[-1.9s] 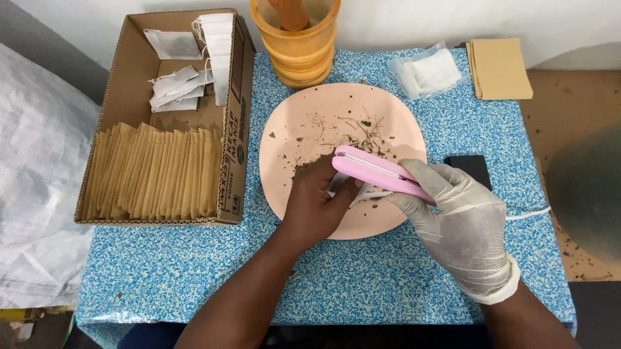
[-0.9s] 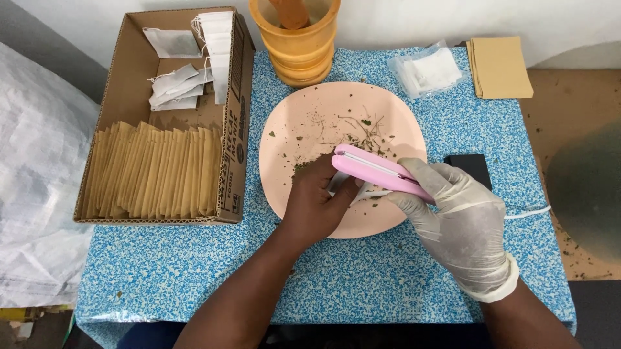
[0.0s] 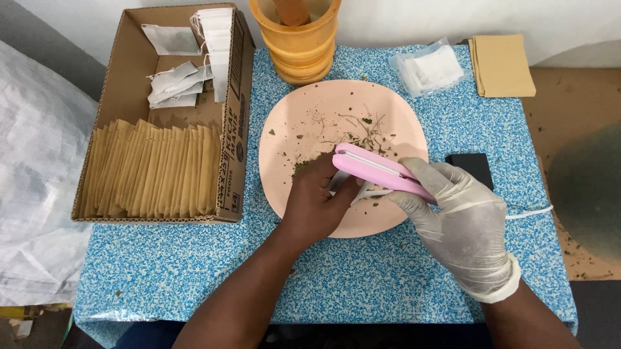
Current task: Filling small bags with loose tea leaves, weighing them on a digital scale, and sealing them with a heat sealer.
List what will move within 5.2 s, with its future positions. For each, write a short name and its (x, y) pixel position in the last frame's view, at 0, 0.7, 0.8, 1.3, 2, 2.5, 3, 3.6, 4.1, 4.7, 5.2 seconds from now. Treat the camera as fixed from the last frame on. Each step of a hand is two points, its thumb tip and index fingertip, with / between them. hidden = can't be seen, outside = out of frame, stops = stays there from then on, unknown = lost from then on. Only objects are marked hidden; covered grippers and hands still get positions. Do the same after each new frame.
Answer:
pink heat sealer: (389, 174) (391, 173) (391, 172) (393, 173) (396, 170) (523, 127) (507, 131) (512, 133) stops
white filled tea bag: (354, 183) (354, 182) (354, 182) (355, 183) (357, 180) (354, 172) (351, 170) (350, 172) (350, 183) (304, 231) (316, 230)
left hand: (359, 177)/(362, 169) (361, 177)/(363, 170) (360, 177)/(365, 169) (359, 178)/(364, 166) (357, 172)/(364, 162) (351, 167)/(345, 173) (349, 167)/(346, 170) (338, 168)/(343, 169) (346, 182)/(349, 182) (287, 231)/(292, 228) (293, 210)/(285, 189)
right hand: (394, 191)/(408, 157) (393, 192)/(407, 156) (396, 190)/(407, 155) (395, 192)/(411, 158) (399, 191)/(409, 154) (514, 140)/(533, 116) (501, 146)/(524, 121) (385, 182)/(397, 146) (360, 200)/(367, 182) (337, 222)/(333, 203) (481, 120)/(483, 109)

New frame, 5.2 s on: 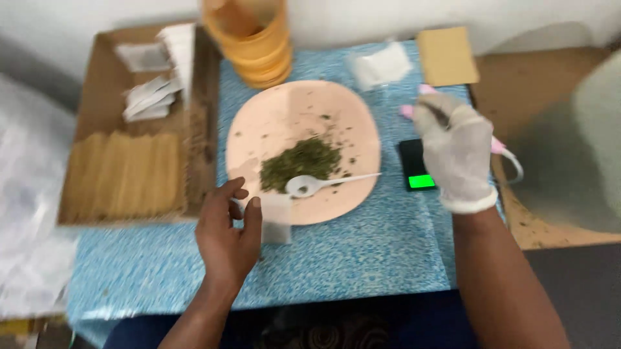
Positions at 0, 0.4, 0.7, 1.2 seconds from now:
left hand: (248, 204)/(240, 186) (368, 103)/(366, 89) (371, 95)/(368, 84) (364, 115)/(371, 96)
right hand: (408, 111)/(410, 101) (477, 65)/(487, 60) (454, 68)/(472, 69) (456, 72)/(481, 58)

